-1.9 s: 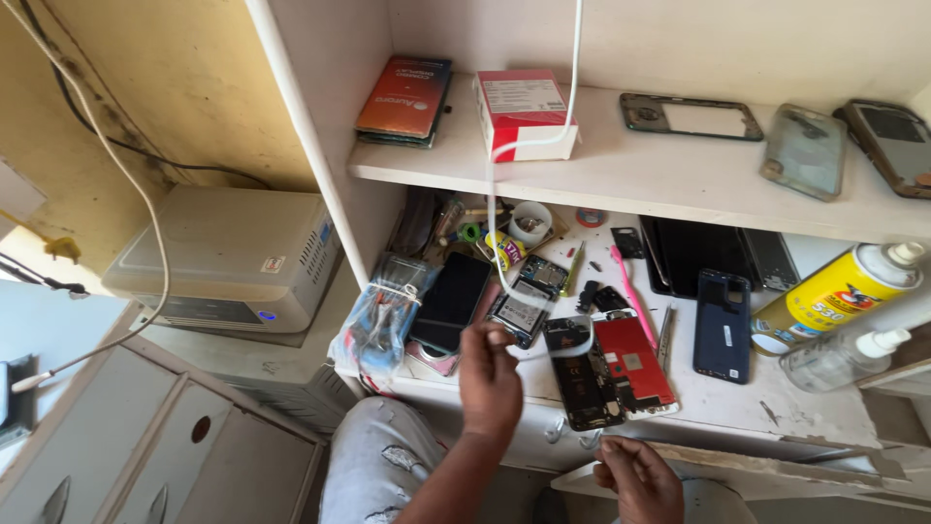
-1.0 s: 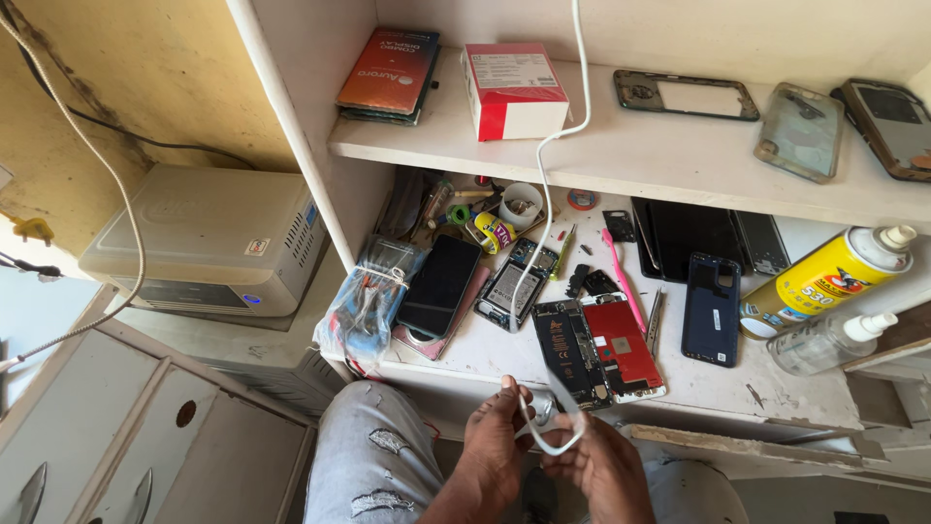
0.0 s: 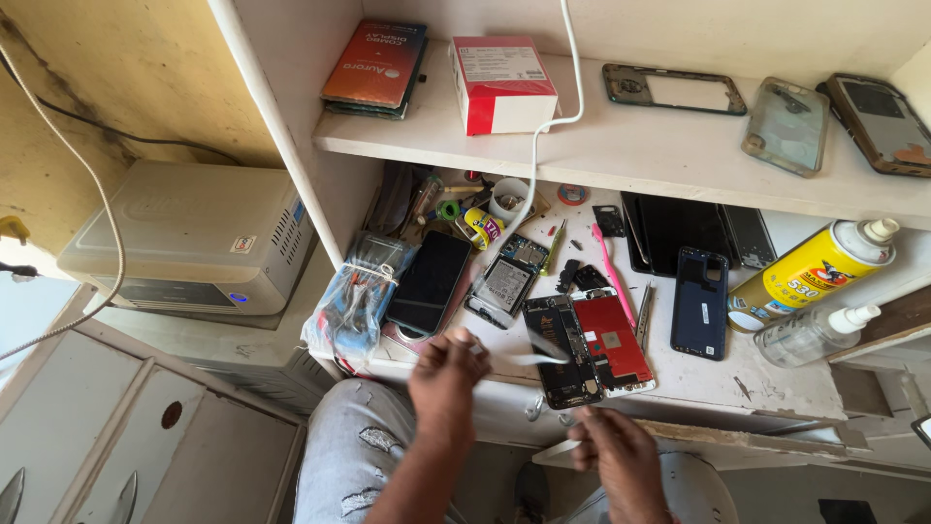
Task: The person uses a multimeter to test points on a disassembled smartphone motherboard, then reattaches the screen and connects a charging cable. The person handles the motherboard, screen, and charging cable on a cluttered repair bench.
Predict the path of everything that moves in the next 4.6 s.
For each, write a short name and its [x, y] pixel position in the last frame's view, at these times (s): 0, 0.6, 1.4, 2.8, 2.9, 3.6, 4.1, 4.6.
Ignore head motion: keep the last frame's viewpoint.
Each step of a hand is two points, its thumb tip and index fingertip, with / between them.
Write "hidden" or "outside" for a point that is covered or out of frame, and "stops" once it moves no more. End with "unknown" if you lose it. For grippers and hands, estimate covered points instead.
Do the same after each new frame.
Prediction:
white charging cable: [532, 182] [436, 175] stops
phone screen with red backing: [612, 342] [612, 342] [611, 337] [567, 348] [563, 349] stops
smartphone body with black battery: [563, 351] [563, 351] [557, 351] [544, 353] [542, 353] [547, 357] stops
left hand: [464, 333]/[467, 338] [479, 406]/[465, 403] [552, 392]/[542, 395] [544, 392]/[546, 400] [543, 391]/[547, 400] [541, 379]/[546, 385] [551, 386]/[539, 389] [533, 378]/[544, 395]
right hand: [590, 413]/[575, 418] [645, 387]/[655, 385] [631, 372]/[640, 361] [557, 390]/[585, 358] [555, 392]/[583, 354] [542, 400]/[587, 350] [548, 404]/[583, 350] [543, 398]/[591, 343]

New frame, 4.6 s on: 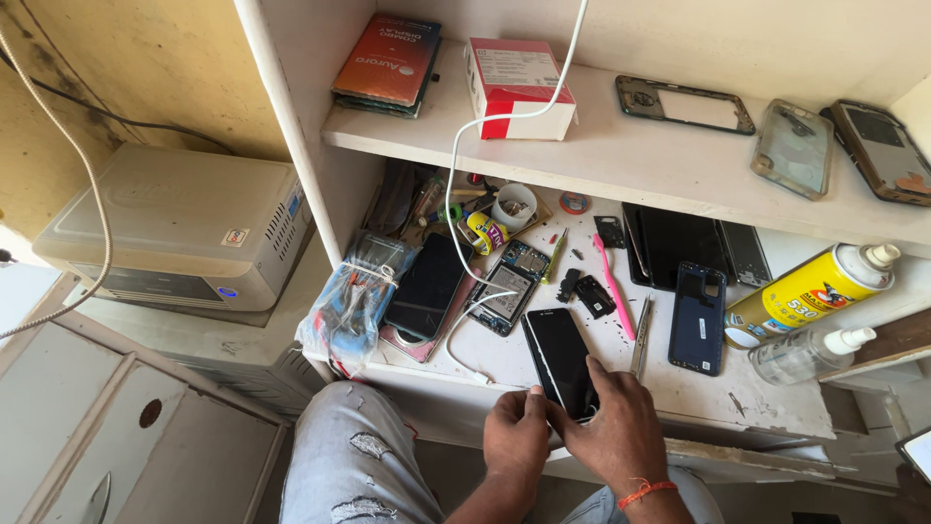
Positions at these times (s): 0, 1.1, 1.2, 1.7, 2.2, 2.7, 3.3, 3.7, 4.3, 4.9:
phone screen with red backing: [561, 361] [569, 356] [569, 357] [567, 360] [564, 362] [564, 363] [564, 363] [563, 365] [562, 372] [554, 398]
smartphone body with black battery: [556, 364] [559, 365] [559, 365] [561, 365] [562, 366] [562, 366] [563, 365] [563, 367] [565, 373] [554, 399]
left hand: [536, 388]/[545, 406] [550, 378]/[542, 367] [549, 379]/[541, 366] [546, 387]/[541, 374] [545, 389]/[539, 373] [545, 391]/[541, 374] [550, 388]/[541, 385] [561, 406]/[563, 426] [553, 410]/[553, 425] [530, 400]/[541, 410]
right hand: [546, 410]/[596, 356] [592, 400]/[601, 364] [592, 400]/[601, 364] [593, 403]/[601, 365] [590, 403]/[598, 370] [589, 404]/[595, 372] [590, 406]/[598, 374] [601, 411]/[603, 399] [593, 423]/[585, 420] [595, 430]/[581, 431]

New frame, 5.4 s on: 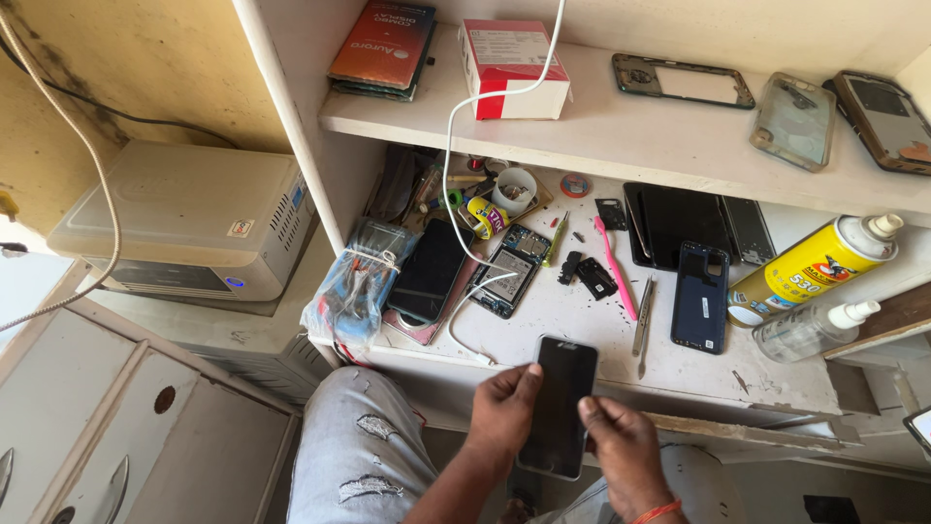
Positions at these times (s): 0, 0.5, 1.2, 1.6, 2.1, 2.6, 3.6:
phone screen with red backing: [559, 406] [555, 426] [549, 435] [546, 434] [551, 436] [560, 427] [572, 443]
smartphone body with black battery: [559, 408] [555, 428] [549, 436] [546, 435] [551, 438] [560, 428] [569, 443]
left hand: [537, 370]/[550, 376] [538, 380]/[549, 384] [539, 368]/[551, 368] [532, 368]/[545, 370] [534, 363]/[546, 367] [544, 375]/[557, 395] [562, 437]/[576, 457]
right hand: [585, 405]/[574, 405] [605, 381]/[588, 385] [586, 383]/[575, 385] [580, 381]/[566, 386] [572, 381]/[564, 378] [620, 379]/[607, 372] [599, 386]/[591, 375]

